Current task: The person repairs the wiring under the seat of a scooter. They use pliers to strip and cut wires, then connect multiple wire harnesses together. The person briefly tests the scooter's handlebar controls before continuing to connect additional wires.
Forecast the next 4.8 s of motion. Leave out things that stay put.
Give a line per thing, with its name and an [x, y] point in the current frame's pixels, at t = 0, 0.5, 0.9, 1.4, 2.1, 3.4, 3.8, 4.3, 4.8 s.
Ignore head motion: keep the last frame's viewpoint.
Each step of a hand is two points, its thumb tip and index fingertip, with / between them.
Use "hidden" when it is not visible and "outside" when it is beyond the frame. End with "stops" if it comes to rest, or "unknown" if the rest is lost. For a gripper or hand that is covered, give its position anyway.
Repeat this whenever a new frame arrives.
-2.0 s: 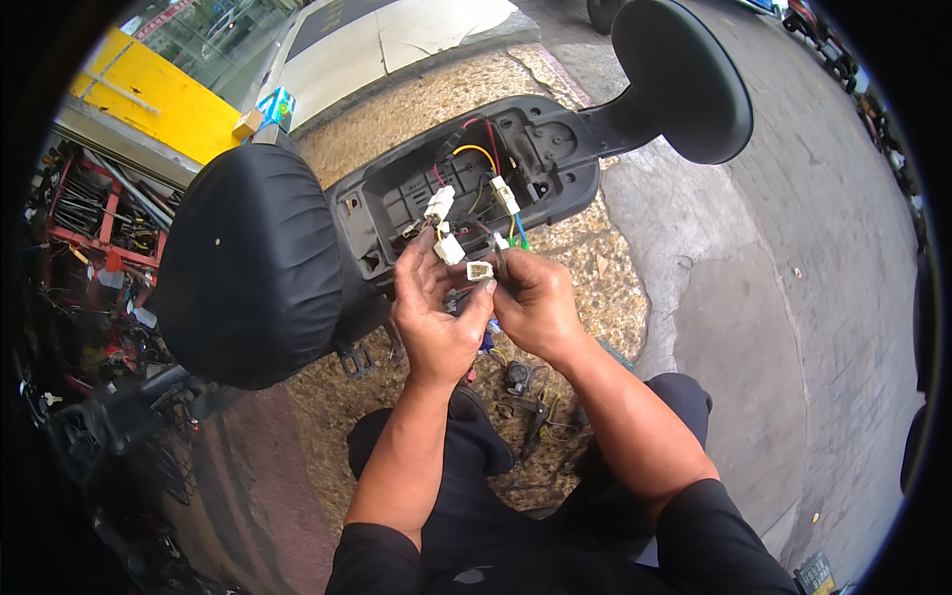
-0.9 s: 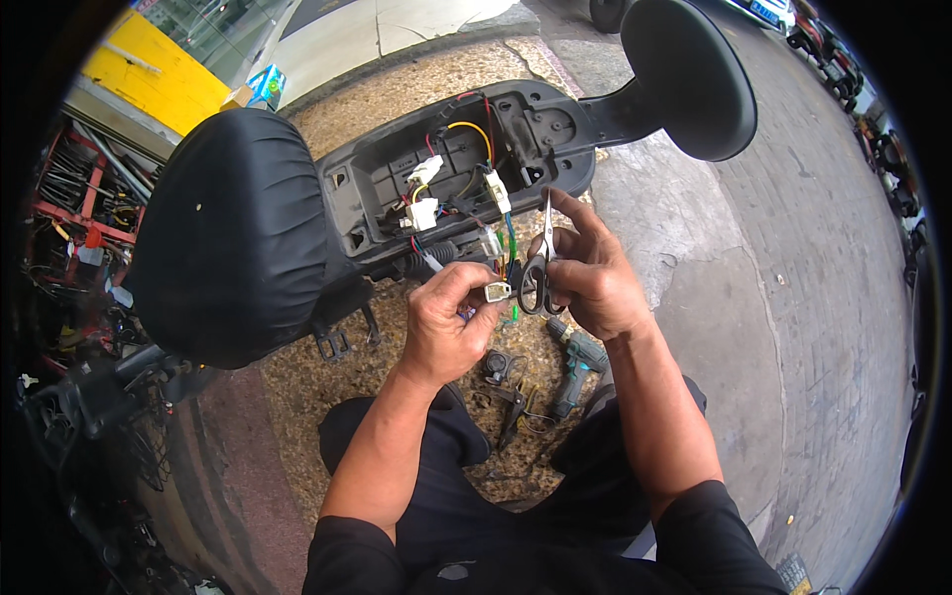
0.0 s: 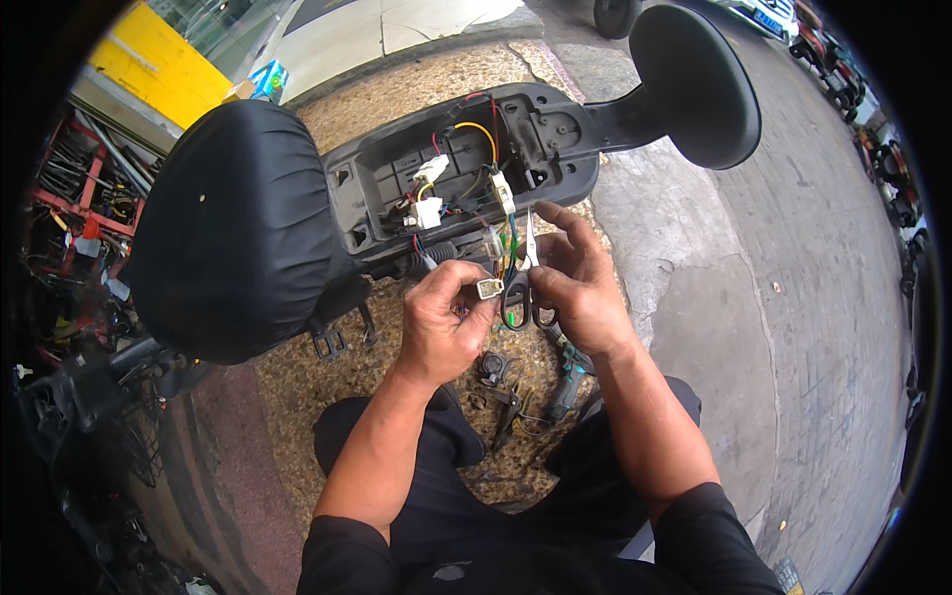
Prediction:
black-handled scissors: [528, 280] [503, 302] [570, 279] [556, 291] [547, 313] [550, 311] [546, 319] [594, 253] [459, 170]
white socket connector with wires: [489, 289] [486, 284] [492, 291] [494, 296] [486, 299] [486, 297] [485, 299] [484, 292] [467, 269]
left hand: [495, 299]/[486, 281] [488, 295]/[482, 278] [493, 300]/[488, 284] [493, 308]/[490, 287] [499, 309]/[493, 292] [488, 309]/[484, 289] [480, 309]/[482, 291] [484, 303]/[481, 288] [473, 282]/[466, 271]
right hand: [537, 278]/[536, 213] [526, 300]/[506, 236] [528, 295]/[519, 287] [523, 304]/[513, 287] [518, 314]/[502, 292] [517, 316]/[501, 295] [515, 323]/[499, 303] [528, 274]/[555, 286] [428, 202]/[428, 189]

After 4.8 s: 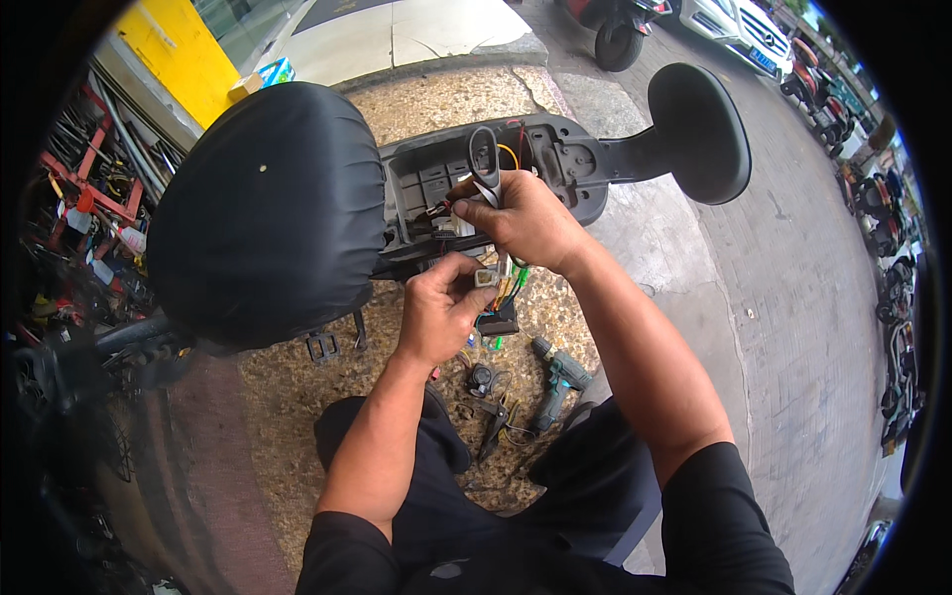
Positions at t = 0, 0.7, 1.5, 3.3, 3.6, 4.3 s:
black-handled scissors: [489, 186] [502, 194] [509, 198] [492, 233] [495, 227] [543, 247]
white socket connector with wires: [485, 277] [486, 264] [488, 256] hidden hidden [477, 265]
white plug connector with wires: [463, 223] [480, 232] [484, 238] hidden hidden [479, 251]
left hand: [490, 290]/[484, 278] [488, 279]/[482, 262] [489, 261]/[494, 248] [495, 238]/[506, 242] [500, 247]/[504, 255] [484, 272]/[485, 259]
right hand: [459, 211]/[457, 200] [473, 233]/[474, 223] [483, 233]/[477, 224] [507, 261]/[487, 219] [510, 254]/[493, 222] [521, 278]/[518, 281]

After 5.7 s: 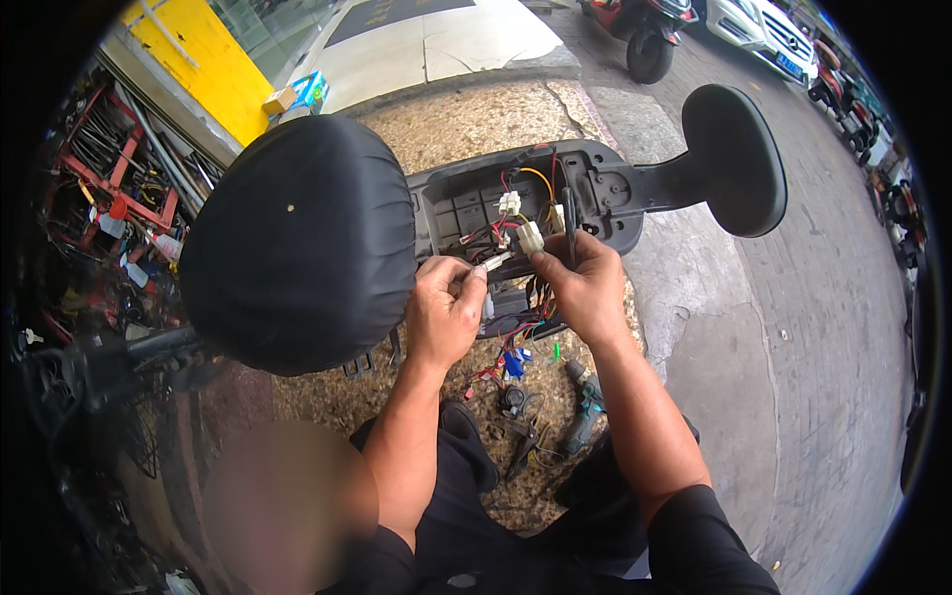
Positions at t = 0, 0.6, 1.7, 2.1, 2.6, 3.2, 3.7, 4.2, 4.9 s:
black-handled scissors: [570, 231] [553, 254] [513, 428] [518, 431] stops
white socket connector with wires: [533, 244] [528, 268] [509, 280] stops
white plug connector with wires: [528, 231] [520, 258] [523, 269] [523, 269] [523, 269] hidden hidden hidden hidden
left hand: [479, 272]/[471, 279] [455, 250]/[455, 242] [451, 263]/[450, 254] [450, 255]/[451, 244] [451, 252]/[452, 251] [453, 260]/[455, 255] [453, 249]/[449, 242] [454, 250]/[444, 252] [454, 247]/[446, 244]
right hand: [536, 255]/[543, 253] [526, 287]/[539, 283] [520, 446]/[520, 437] [532, 463]/[533, 458] [479, 226]/[477, 219] [473, 243]/[472, 239] [468, 229]/[456, 216] [471, 249]/[465, 240] [467, 231]/[469, 221]

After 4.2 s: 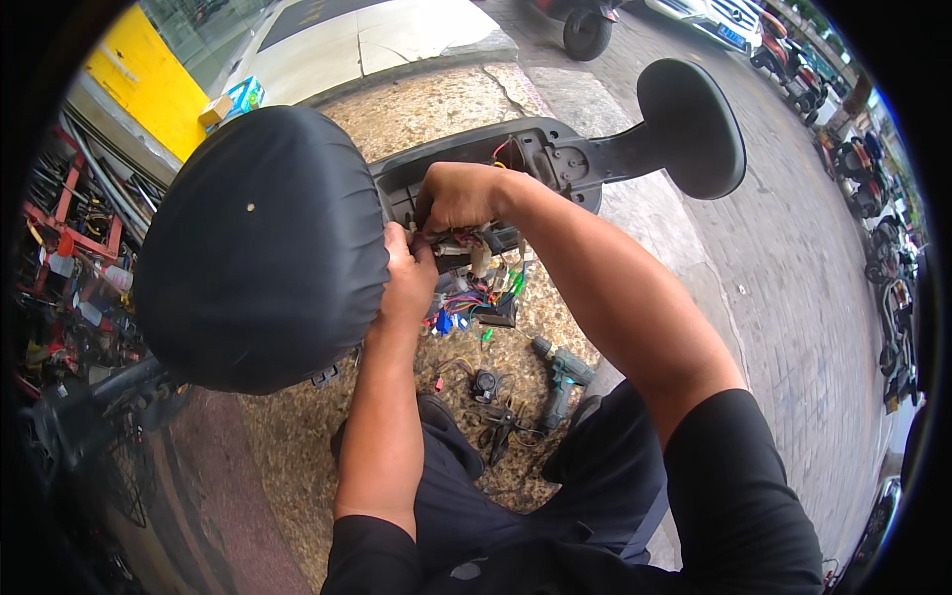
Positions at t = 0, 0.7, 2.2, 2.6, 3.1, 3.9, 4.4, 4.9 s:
left hand: [413, 240]/[403, 243] [413, 237]/[405, 234] [409, 263]/[406, 261] [403, 253]/[393, 251] [411, 242]/[399, 237] [415, 242]/[409, 239] [417, 232]/[404, 227] [414, 233]/[408, 233]
right hand: [431, 237]/[423, 229] [425, 218]/[425, 208] [434, 219]/[427, 207] [419, 213]/[415, 207] [417, 216]/[413, 219] [408, 215]/[419, 223] [406, 221]/[414, 225] [403, 221]/[411, 223]

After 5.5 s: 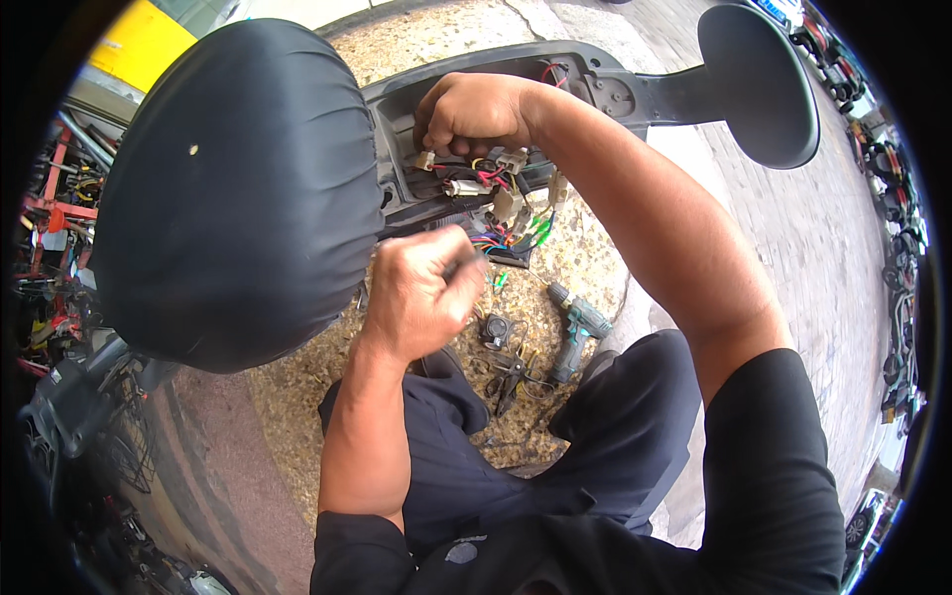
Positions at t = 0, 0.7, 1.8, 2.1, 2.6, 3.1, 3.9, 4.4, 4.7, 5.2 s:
small white connector housing: [424, 159] [423, 163] [428, 157] [428, 155] [429, 154] [413, 152] hidden hidden [419, 155] [418, 96]
left hand: [471, 263]/[457, 273] [423, 200]/[412, 210] [447, 158]/[420, 162] [442, 157]/[425, 154] [446, 159]/[417, 160] [434, 165]/[414, 166] [426, 170]/[408, 164] [430, 173]/[412, 167] [431, 171]/[413, 166] [437, 177]/[419, 170]
right hand: [431, 150]/[425, 153] [420, 152]/[441, 155] [422, 148]/[440, 164] [423, 147]/[438, 164] [426, 142]/[447, 159] [420, 155]/[434, 157] [421, 151]/[440, 155] [425, 151]/[444, 156] [421, 152]/[442, 158] [408, 96]/[431, 113]

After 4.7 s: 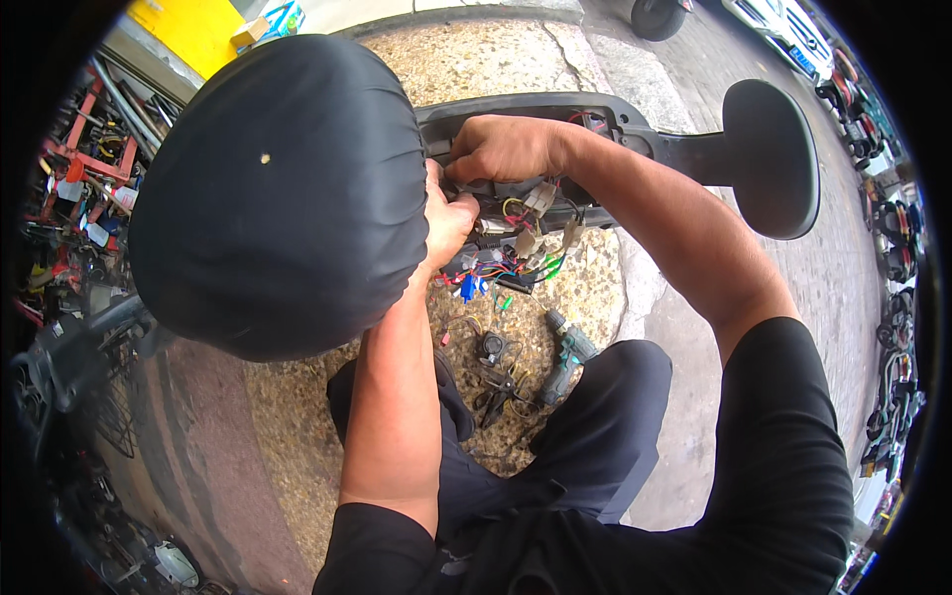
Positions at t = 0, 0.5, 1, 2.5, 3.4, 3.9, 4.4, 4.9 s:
small white connector housing: [449, 178] [460, 126] [494, 136] [910, 379] hidden hidden hidden hidden
left hand: [458, 195]/[442, 188] [463, 202]/[447, 192] [466, 184]/[457, 184] [907, 381]/[898, 382] unknown
right hand: [453, 178]/[471, 185] [451, 124]/[468, 144] [497, 140]/[504, 166] [902, 393]/[906, 375] unknown

